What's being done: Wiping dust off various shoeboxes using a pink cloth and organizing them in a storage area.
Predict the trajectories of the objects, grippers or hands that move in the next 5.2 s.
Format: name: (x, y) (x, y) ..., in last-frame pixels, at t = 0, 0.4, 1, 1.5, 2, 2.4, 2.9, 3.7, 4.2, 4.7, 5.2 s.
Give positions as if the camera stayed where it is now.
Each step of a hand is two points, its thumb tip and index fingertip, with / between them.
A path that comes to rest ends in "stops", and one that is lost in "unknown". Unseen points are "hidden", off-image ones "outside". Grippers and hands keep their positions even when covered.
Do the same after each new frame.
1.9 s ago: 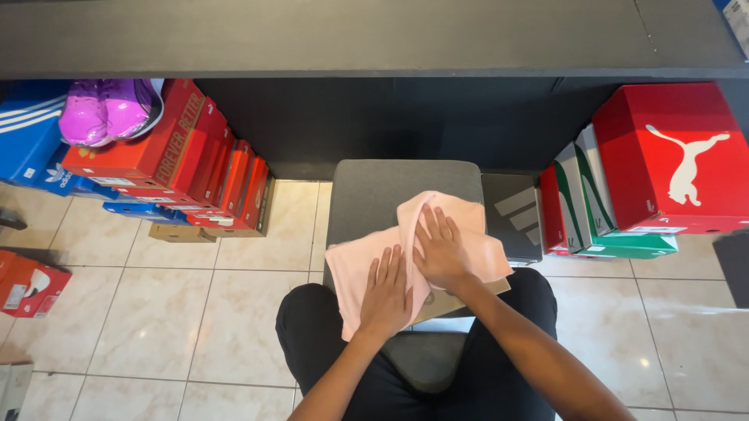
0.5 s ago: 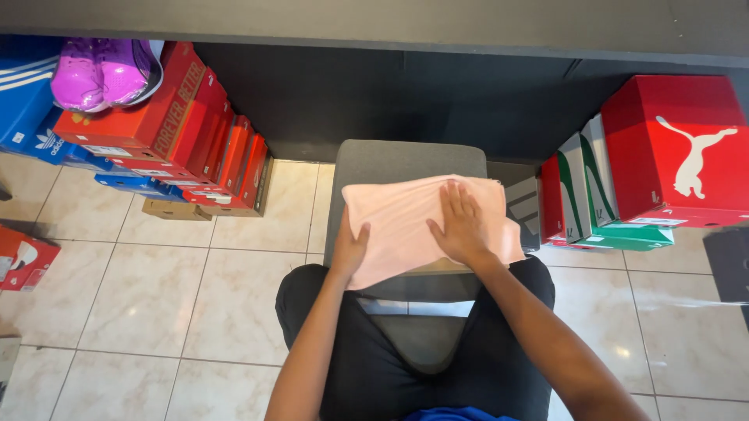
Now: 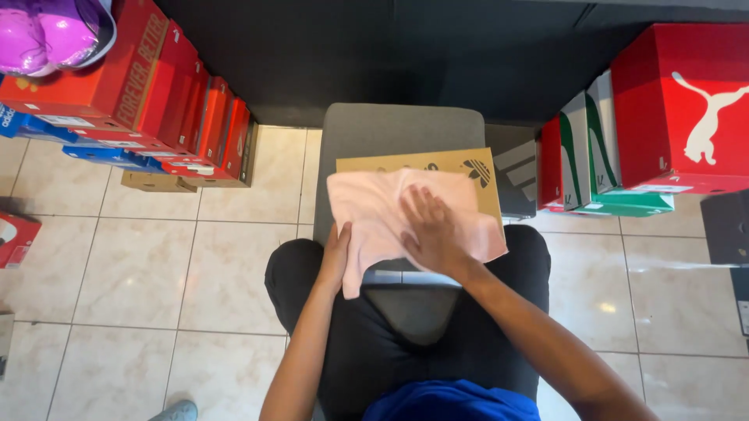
pink cloth: (410, 225) (371, 220) (419, 182) (411, 226) (411, 246) (405, 236) (388, 206) (398, 197) (395, 206) (400, 232) (395, 215)
brown Adidas shoebox lid: (417, 201) (420, 212) (424, 205) (403, 230) (406, 230) (403, 229) (398, 221) (394, 211) (394, 217) (395, 228) (395, 227)
brown shoebox with sneakers: (417, 207) (420, 216) (424, 210) (403, 234) (406, 233) (403, 232) (398, 224) (394, 215) (394, 221) (395, 231) (395, 230)
left hand: (349, 217)/(343, 210) (342, 232)/(334, 219) (378, 228)/(376, 191) (386, 240)/(382, 215) (403, 237)/(398, 215) (403, 227)/(399, 197) (395, 215)/(384, 187) (394, 198)/(384, 166) (392, 205)/(381, 174) (398, 213)/(395, 187) (399, 224)/(387, 191)
right hand: (398, 238)/(397, 200) (344, 233)/(332, 199) (461, 184)/(482, 194) (440, 281)/(439, 281) (463, 248)/(463, 240) (418, 240)/(429, 233) (404, 191)/(418, 156) (425, 185)/(423, 184) (414, 165)/(419, 156) (429, 268)/(432, 257) (417, 150)/(426, 155)

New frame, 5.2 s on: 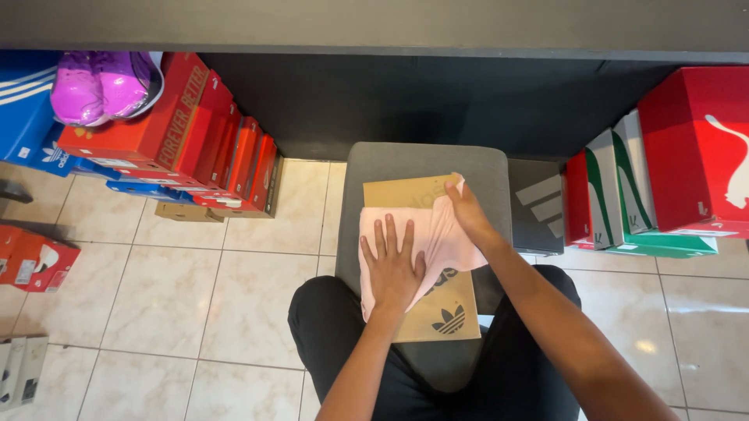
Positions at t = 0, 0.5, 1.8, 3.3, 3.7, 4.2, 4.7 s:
pink cloth: (419, 246) (422, 260) (423, 243) (423, 245) (420, 242) (416, 224) (428, 267)
brown Adidas shoebox lid: (419, 257) (419, 253) (420, 253) (427, 266) (424, 265) (422, 274) (430, 273)
brown shoebox with sneakers: (419, 261) (419, 257) (420, 257) (427, 270) (423, 268) (422, 277) (430, 277)
left hand: (422, 254)/(411, 221) (417, 244)/(402, 212) (426, 242)/(413, 210) (376, 224)/(388, 222) (368, 227)/(374, 208) (384, 201)/(373, 191) (392, 249)/(385, 236)
right hand: (443, 182)/(452, 185) (485, 260)/(475, 257) (432, 235)/(452, 217) (483, 207)/(465, 195) (451, 225)/(459, 201) (431, 192)/(446, 186) (449, 252)/(459, 236)

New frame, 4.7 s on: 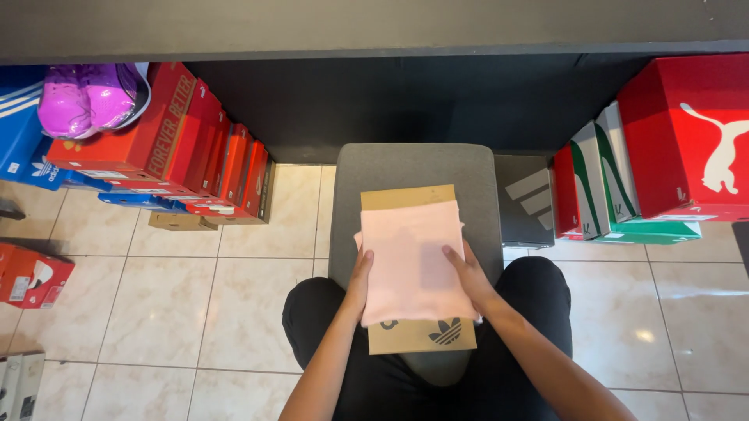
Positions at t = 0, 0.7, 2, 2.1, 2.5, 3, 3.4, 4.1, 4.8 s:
pink cloth: (413, 263) (421, 292) (409, 237) (409, 254) (410, 275) (409, 229) (405, 190) (404, 172) (409, 203)
brown Adidas shoebox lid: (415, 269) (417, 246) (409, 217) (410, 219) (410, 219) (410, 219) (410, 219) (410, 219) (413, 231)
brown shoebox with sneakers: (415, 272) (417, 249) (409, 220) (410, 223) (410, 223) (410, 223) (410, 223) (410, 223) (413, 234)
left hand: (378, 247)/(372, 236) (383, 274)/(374, 259) (402, 232)/(396, 203) (405, 249)/(398, 218) (407, 269)/(404, 238) (403, 222)/(401, 193) (399, 182)/(394, 155) (385, 143)/(379, 156) (377, 191)/(365, 182)
right hand: (431, 247)/(443, 232) (455, 286)/(458, 278) (405, 239)/(402, 213) (409, 255)/(405, 228) (412, 275)/(411, 250) (412, 228)/(409, 201) (407, 186)/(404, 163) (410, 146)/(419, 150) (429, 183)/(452, 175)

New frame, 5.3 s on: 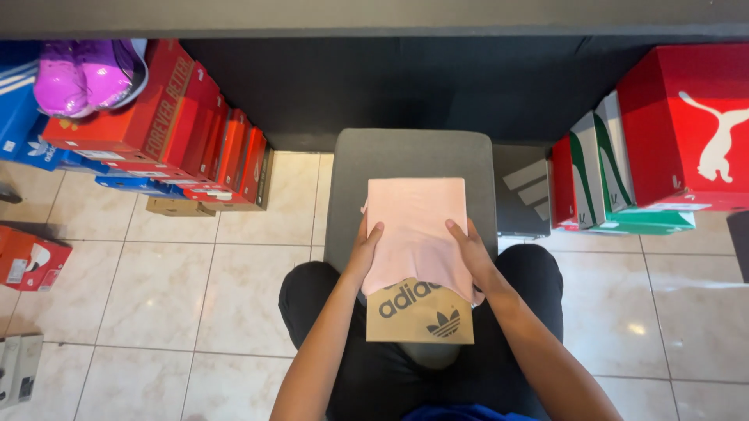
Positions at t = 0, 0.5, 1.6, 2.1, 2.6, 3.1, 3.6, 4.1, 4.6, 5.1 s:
pink cloth: (417, 234) (418, 278) (407, 258) (386, 248) (424, 235) (401, 231) (422, 259) (414, 236) (408, 237) (418, 243)
brown Adidas shoebox lid: (418, 260) (417, 259) (386, 232) (380, 216) (392, 206) (398, 208) (414, 242) (417, 242) (411, 246) (418, 251)
brown shoebox with sneakers: (418, 263) (417, 263) (386, 235) (380, 219) (392, 209) (397, 211) (414, 245) (417, 245) (411, 248) hidden
left hand: (386, 222)/(370, 205) (389, 260)/(374, 244) (364, 250)/(332, 248) (345, 206)/(315, 189) (395, 233)/(357, 211) (348, 175)/(328, 174) (346, 259)/(335, 265) (336, 183)/(345, 183) (321, 215)/(323, 200) (343, 220)/(347, 206)
right hand: (442, 219)/(451, 213) (444, 259)/(455, 252) (461, 238)/(484, 233) (422, 251)/(453, 249) (473, 198)/(501, 194) (423, 246)/(452, 246) (465, 269)/(493, 234) (459, 215)/(483, 200) (461, 212)/(481, 197) (468, 218)/(477, 217)

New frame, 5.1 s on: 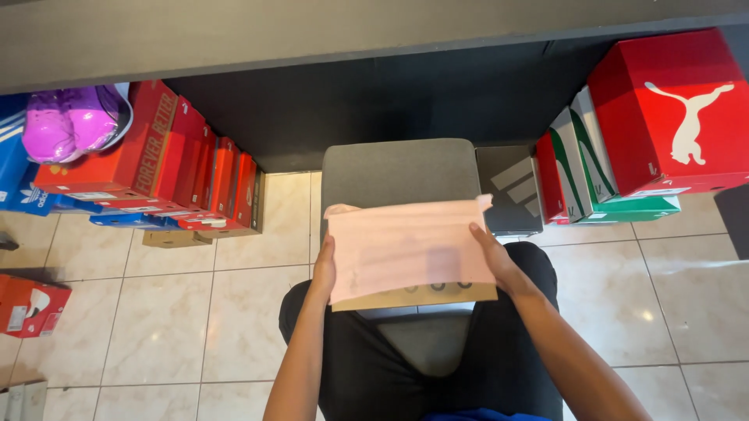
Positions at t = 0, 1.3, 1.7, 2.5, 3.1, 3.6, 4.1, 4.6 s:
pink cloth: (410, 248) (521, 360) outside outside (482, 255) (491, 249) (451, 254) (466, 334)
brown Adidas shoebox lid: (411, 256) (414, 379) (425, 379) (498, 328) (437, 267) (434, 273) (440, 265) (437, 262)
left hand: (335, 232)/(338, 218) (309, 409)/(318, 389) outside/(320, 420) (327, 340)/(333, 331) (380, 224)/(383, 219) (383, 235)/(371, 216) (372, 242)/(374, 228) (373, 240)/(379, 223)
right hand: (455, 220)/(466, 217) (529, 420)/(503, 419) outside outside (401, 250)/(386, 210) (406, 230)/(415, 197) (398, 326)/(392, 286) (380, 378)/(357, 361)

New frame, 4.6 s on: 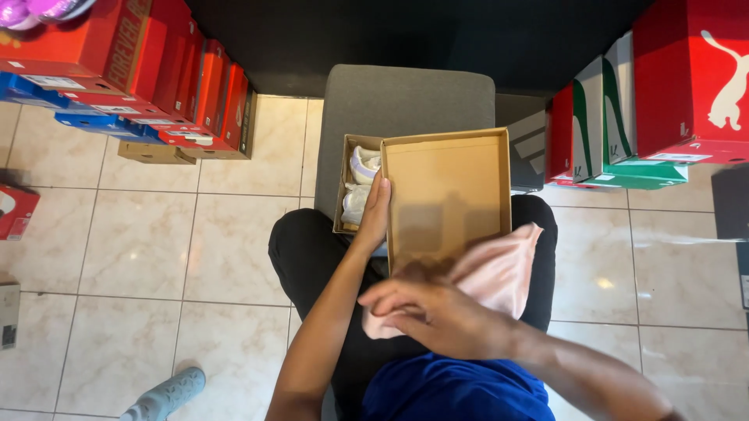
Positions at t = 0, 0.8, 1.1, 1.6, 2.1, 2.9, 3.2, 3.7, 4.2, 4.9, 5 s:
pink cloth: (486, 281) (441, 196) (447, 205) (453, 248) (433, 248) (457, 195) (424, 168) (409, 239) (446, 312) (450, 185) (441, 180)
brown Adidas shoebox lid: (447, 210) (448, 232) (449, 232) (447, 234) (444, 237) (453, 223) (451, 228) (443, 238) (436, 239) stops
right hand: (389, 317)/(366, 299) (449, 227)/(444, 192) (436, 274)/(433, 257) (470, 210)/(469, 202) (428, 270)/(408, 251) (465, 211)/(469, 192) (409, 192)/(416, 158) (411, 274)/(394, 246) (447, 295)/(426, 285) (427, 218)/(434, 181) (416, 205)/(424, 171)

